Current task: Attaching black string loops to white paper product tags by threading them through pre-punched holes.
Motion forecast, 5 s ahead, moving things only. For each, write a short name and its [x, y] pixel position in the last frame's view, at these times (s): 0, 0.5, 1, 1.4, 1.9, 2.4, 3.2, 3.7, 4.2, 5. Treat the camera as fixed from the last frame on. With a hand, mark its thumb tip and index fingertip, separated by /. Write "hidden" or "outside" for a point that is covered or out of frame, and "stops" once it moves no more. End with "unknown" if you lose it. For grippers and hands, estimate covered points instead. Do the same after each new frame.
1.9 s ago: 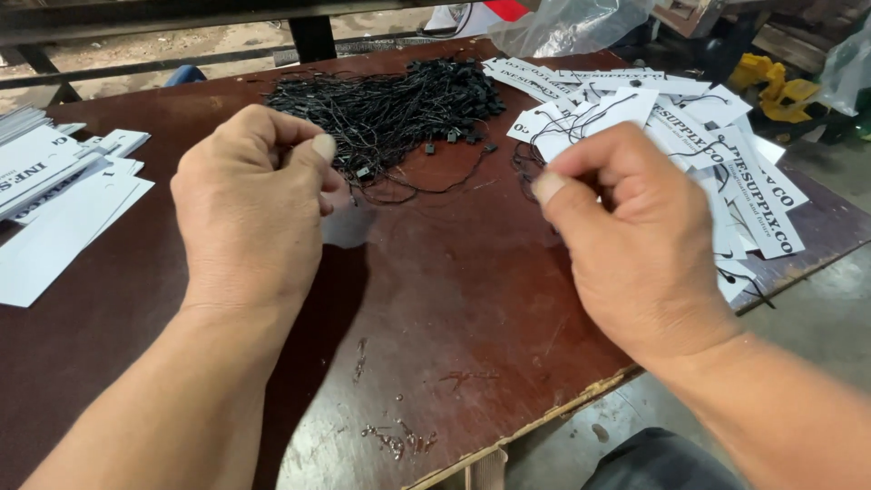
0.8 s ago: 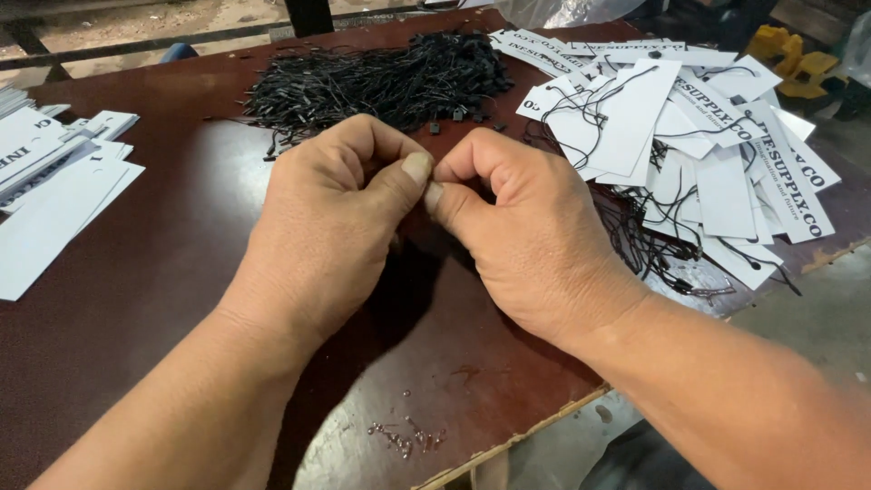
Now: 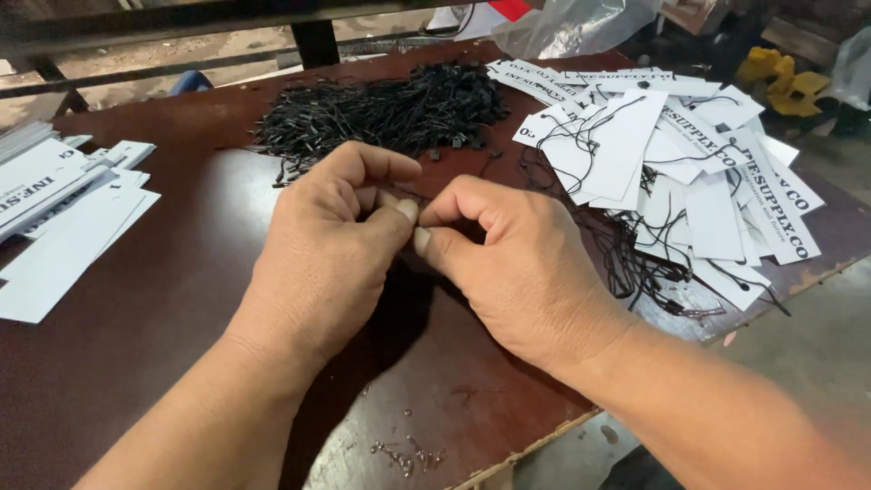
white paper product tag: [68, 252] [68, 252] [68, 252] [88, 219] [35, 198] [17, 162] [425, 232] [435, 253] [433, 274] [491, 286]
black string loop: [416, 211] [418, 220] [416, 234] [422, 230] [423, 226] [422, 225] [466, 180] [457, 187] [454, 201] [434, 208]
left hand: [402, 207]/[422, 187] [400, 226]/[431, 205] [338, 209]/[346, 198] [93, 252]/[45, 268] [15, 184]/[2, 218] outside [418, 237]/[444, 196] [417, 278]/[471, 205] [438, 224]/[467, 210] [435, 211]/[433, 221]
right hand: [419, 238]/[425, 250] [430, 249]/[423, 256] [424, 247]/[430, 258] [430, 243]/[437, 261] [431, 239]/[438, 257] [428, 238]/[437, 257] [480, 187]/[468, 205] [473, 191]/[465, 210] [467, 196]/[463, 216] [433, 203]/[432, 234]

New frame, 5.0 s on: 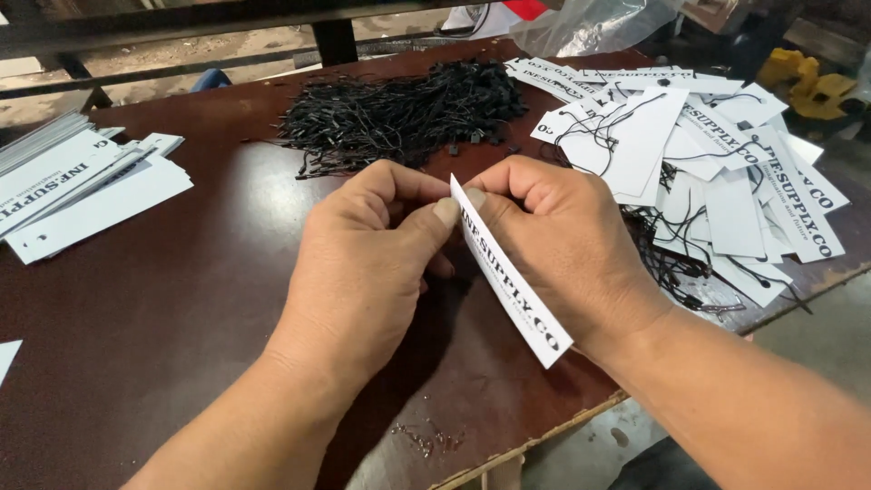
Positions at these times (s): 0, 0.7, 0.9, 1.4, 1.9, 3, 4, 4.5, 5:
white paper product tag: [510, 275] [508, 281] [508, 282] [487, 261] [514, 234] [560, 208] [690, 172] [765, 152] [765, 152]
black string loop: [455, 199] [430, 188] [422, 185] [404, 177] [461, 188] [477, 165] hidden hidden hidden
black string loop: hidden hidden hidden hidden hidden hidden [464, 193] [458, 201] [442, 217]
left hand: [456, 201]/[454, 212] [445, 203]/[443, 226] [439, 201]/[436, 228] [348, 173]/[344, 179] [400, 195]/[414, 209] [377, 191]/[374, 218] [395, 207]/[394, 234] [395, 205]/[393, 229] [439, 230]/[440, 231]
right hand: [454, 194]/[453, 224] [458, 202]/[445, 233] [469, 173]/[528, 248] [475, 192]/[503, 234] [519, 163]/[543, 212] [580, 140]/[584, 159] [566, 120]/[542, 111] [509, 157]/[524, 180] [487, 185]/[493, 208]

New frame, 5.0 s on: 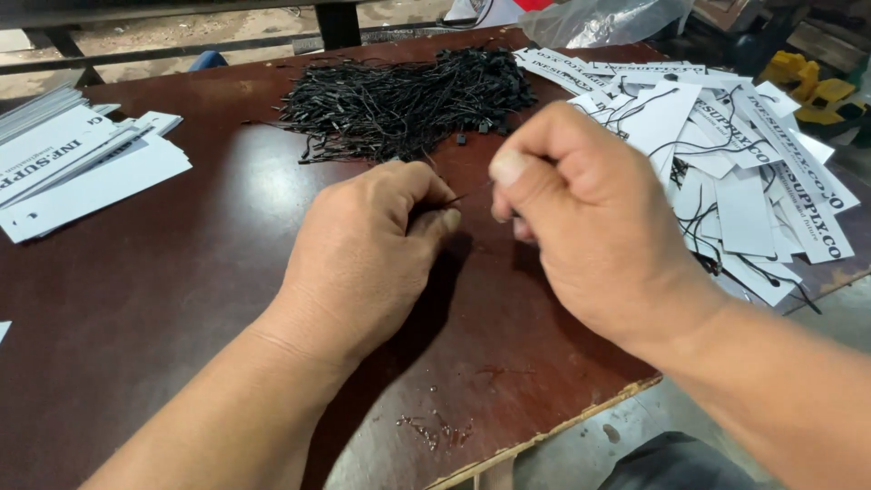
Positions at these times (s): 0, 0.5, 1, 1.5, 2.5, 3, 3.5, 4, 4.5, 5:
white paper product tag: [98, 189] [98, 189] [98, 189] [98, 189] [98, 189] [98, 189] [98, 189] [176, 183] [181, 203] [148, 231]
black string loop: [460, 199] [474, 178] [430, 195] [445, 213] [426, 198] [430, 204] [445, 191] [452, 186] [449, 189] [446, 199]
left hand: [448, 217]/[448, 218] [373, 155]/[372, 151] [419, 182]/[415, 144] [431, 206]/[443, 189] [425, 187]/[421, 186] [427, 183]/[435, 172] [278, 166]/[271, 165] [164, 204]/[136, 222] [168, 206]/[138, 224] [164, 232]/[152, 220]
right hand: [500, 170]/[507, 195] [584, 153]/[562, 149] [430, 206]/[401, 129] [459, 184]/[456, 193] [417, 217]/[425, 188] [420, 220]/[434, 225] [445, 202]/[456, 227] [443, 201]/[460, 227] [442, 205]/[457, 231] [442, 209]/[460, 233]

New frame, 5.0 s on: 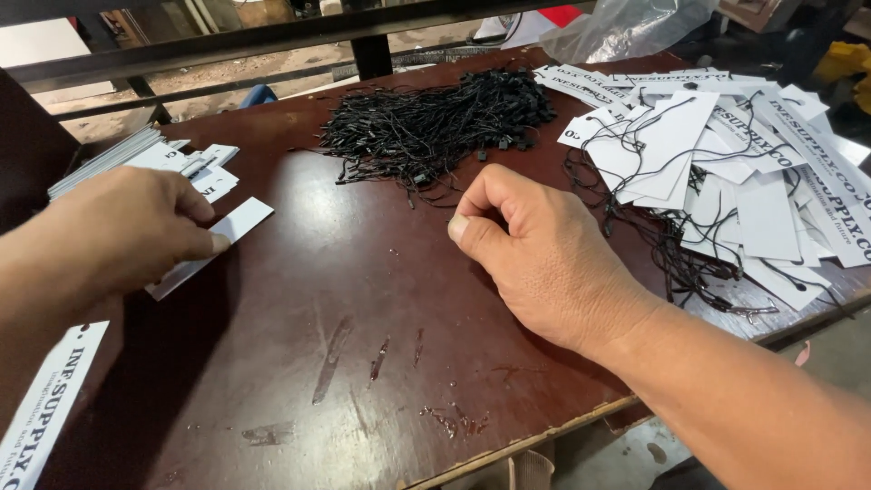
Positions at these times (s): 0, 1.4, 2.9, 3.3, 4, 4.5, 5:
white paper product tag: [211, 248] [441, 194] [475, 162] [439, 212] [424, 224] [453, 246] [431, 237]
black string loop: [453, 215] [504, 249] [502, 230] [504, 163] [500, 187] [496, 196] [488, 197]
left hand: [222, 248]/[213, 238] [440, 151]/[455, 161] [327, 110]/[415, 153] [385, 116]/[488, 189] [486, 181]/[498, 172] [486, 212]/[501, 181] [480, 186]/[512, 177]
right hand: [458, 223]/[474, 245] [507, 176]/[508, 191] [551, 152]/[548, 166] [508, 165]/[516, 184] [505, 172]/[507, 196] [502, 191]/[501, 212] [489, 189]/[507, 213]

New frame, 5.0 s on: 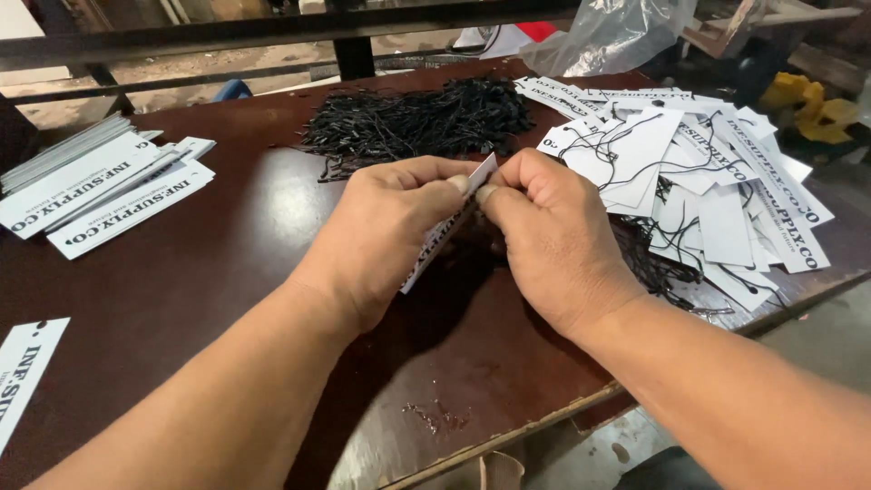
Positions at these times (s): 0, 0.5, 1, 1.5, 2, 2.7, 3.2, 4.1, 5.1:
white paper product tag: [446, 227] [423, 239] [450, 255] [468, 262] [459, 267] [490, 273] [489, 253] [501, 192] [516, 188]
black string loop: [478, 199] [476, 201] [474, 201] [469, 200] [468, 200] [464, 195] [454, 195] [481, 190] [513, 170]
left hand: [471, 187]/[501, 180] [451, 210]/[482, 187] [463, 191]/[474, 191] [459, 198]/[457, 206] [456, 200]/[462, 214] [453, 189]/[445, 216] [423, 194]/[426, 210] [437, 226]/[439, 218] [392, 169]/[393, 183]
right hand: [479, 191]/[496, 214] [479, 196]/[485, 217] [478, 190]/[485, 212] [459, 194]/[465, 208] [479, 189]/[484, 217] [470, 191]/[465, 224] [493, 198]/[492, 211] [519, 193]/[530, 150] [518, 182]/[541, 132]

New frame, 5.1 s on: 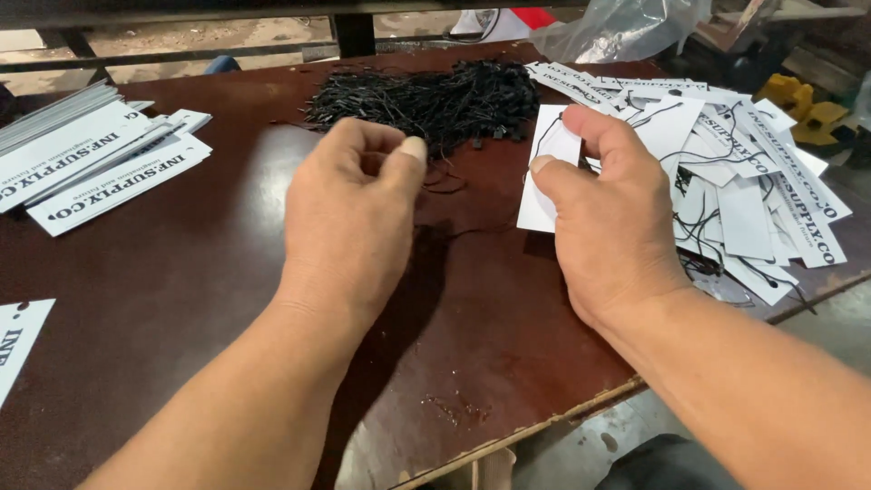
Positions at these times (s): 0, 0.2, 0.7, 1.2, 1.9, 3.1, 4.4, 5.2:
white paper product tag: [547, 169] [541, 169] [633, 102] [675, 133] stops
black string loop: [533, 152] [532, 148] [617, 72] [639, 105] hidden hidden hidden hidden
black string loop: hidden hidden hidden [560, 169] [560, 169] [487, 152] [580, 147] [556, 142]
left hand: [412, 146]/[411, 162] [400, 146]/[402, 155] [398, 153]/[406, 161] [405, 156]/[414, 170] [394, 158]/[406, 159] [394, 163]/[410, 167] [522, 147]/[528, 149] [515, 137]/[521, 139]
right hand: [543, 164]/[565, 113] [539, 167]/[561, 117] [631, 93]/[647, 37] [726, 84]/[710, 53] [587, 161]/[575, 169] [494, 154]/[504, 166] [617, 123]/[593, 107] [574, 149]/[559, 167]

